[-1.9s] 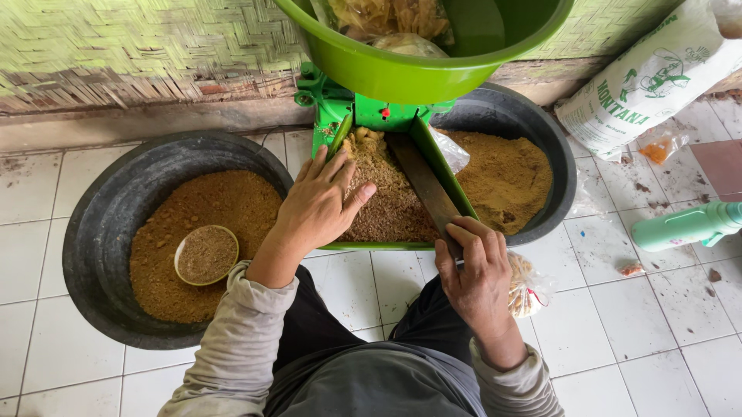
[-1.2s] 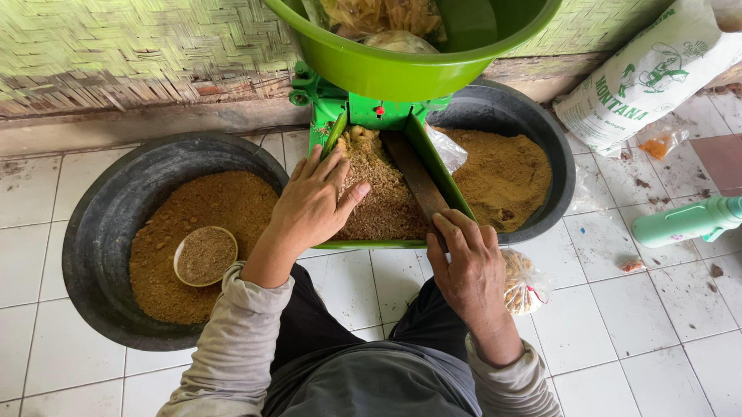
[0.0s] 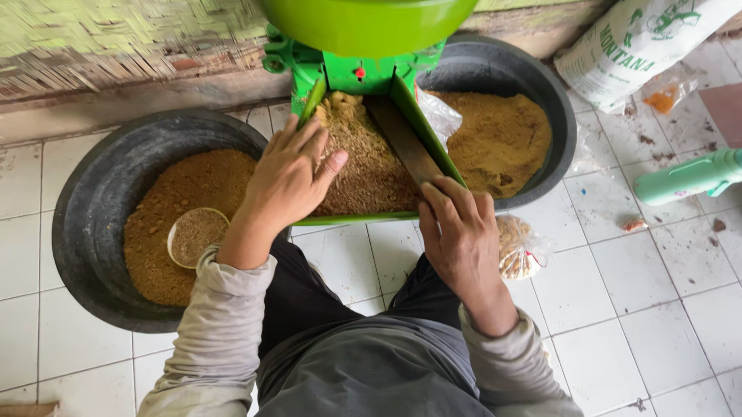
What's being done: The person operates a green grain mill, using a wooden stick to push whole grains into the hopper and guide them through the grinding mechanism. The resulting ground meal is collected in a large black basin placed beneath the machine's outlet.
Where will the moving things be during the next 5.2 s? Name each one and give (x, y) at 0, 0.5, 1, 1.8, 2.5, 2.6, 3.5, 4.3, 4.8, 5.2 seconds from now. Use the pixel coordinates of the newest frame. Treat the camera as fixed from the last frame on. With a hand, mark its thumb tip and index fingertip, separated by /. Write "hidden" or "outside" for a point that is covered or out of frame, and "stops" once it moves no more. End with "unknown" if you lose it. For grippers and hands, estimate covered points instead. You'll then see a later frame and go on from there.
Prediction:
flat dark wooden stick: (417, 160) (428, 156) (417, 148) (420, 156) (496, 166) (475, 172) (558, 128) (471, 196) (475, 192) (481, 190)
left hand: (340, 156)/(320, 127) (336, 147)/(319, 125) (341, 140)/(321, 115) (342, 146)/(321, 117) (338, 149)/(320, 121) (339, 150)/(320, 123) (336, 148)/(322, 122) (340, 147)/(328, 122) (408, 104)/(366, 122) (402, 113)/(401, 104)
right hand: (426, 204)/(430, 185) (443, 201)/(450, 185) (430, 184)/(433, 168) (435, 200)/(445, 186) (584, 221)/(582, 218) (571, 218)/(569, 217) (575, 192)/(574, 195) (485, 200)/(491, 200) (488, 199)/(492, 199) (505, 197)/(506, 196)

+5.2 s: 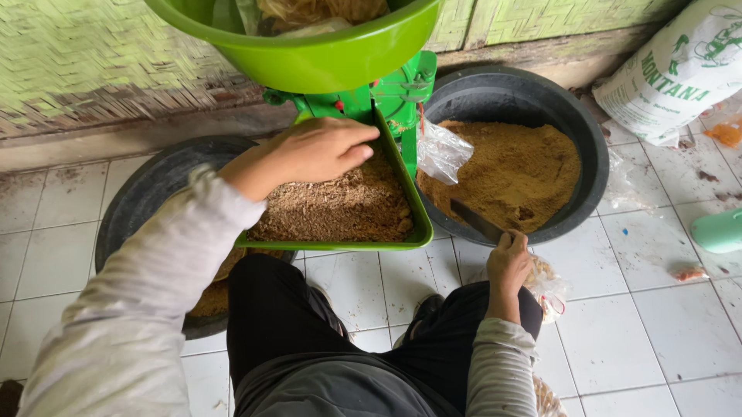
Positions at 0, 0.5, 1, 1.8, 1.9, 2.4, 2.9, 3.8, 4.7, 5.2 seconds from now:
flat dark wooden stick: (481, 225) (475, 229) (514, 205) (346, 192) (355, 195) (367, 195) (370, 195) (373, 204) (366, 195) (362, 189)
left hand: (367, 152)/(371, 143) (305, 187)/(297, 147) (292, 181)/(285, 147) (297, 187)/(291, 162) (298, 188)/(292, 163) (298, 191)/(292, 165) (299, 192)/(293, 168) (299, 193)/(294, 167) (320, 145)/(325, 141) (291, 130)/(273, 154)
right hand: (507, 233)/(509, 232) (495, 233)/(499, 231) (593, 261)/(584, 261) (366, 242)/(364, 234) (373, 242)/(373, 234) (383, 243)/(390, 233) (384, 243)/(392, 235) (396, 265)/(409, 256) (252, 169)/(259, 129) (398, 256)/(385, 226)

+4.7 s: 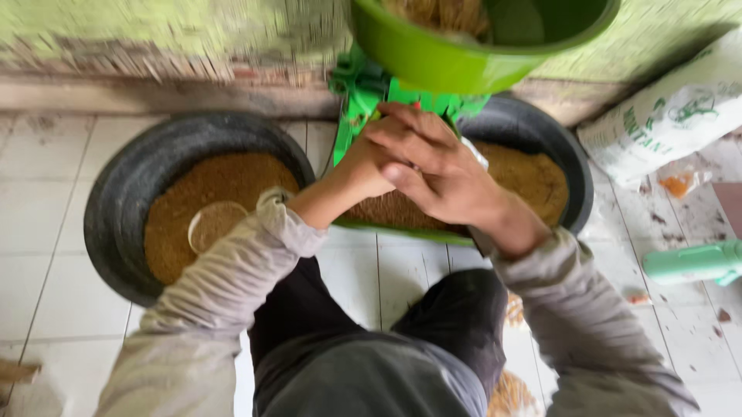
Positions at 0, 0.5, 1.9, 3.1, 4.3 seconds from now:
flat dark wooden stick: (455, 188) (455, 182) (471, 175) (463, 169) (478, 171)
left hand: (426, 136)/(425, 133) (397, 117)/(365, 136) (397, 124)/(399, 130) (391, 122)/(393, 126) (386, 108)/(378, 122)
right hand: (408, 146)/(394, 111) (479, 246)/(474, 218) (487, 214)/(493, 198) (484, 202)/(485, 188) (488, 185)/(491, 166)

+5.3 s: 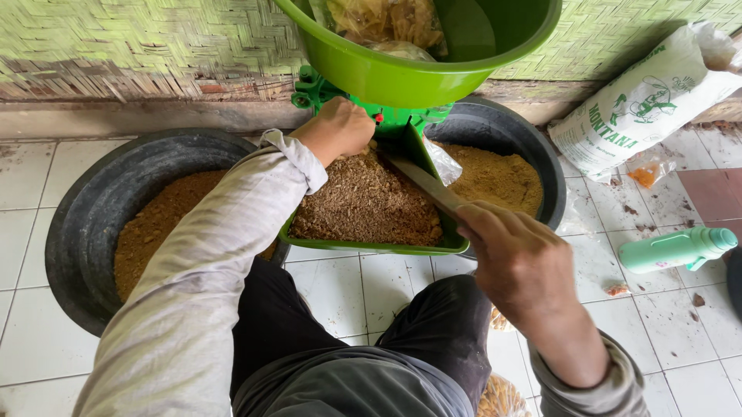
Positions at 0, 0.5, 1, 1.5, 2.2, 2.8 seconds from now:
left hand: (350, 130)/(349, 135) (352, 133)/(345, 122) (353, 178)/(337, 145) (353, 179)/(337, 148) stops
right hand: (456, 220)/(461, 205) (464, 221)/(470, 209) (454, 222)/(457, 210) (462, 230)/(465, 217) (451, 239)/(455, 226) (438, 236)/(440, 222)

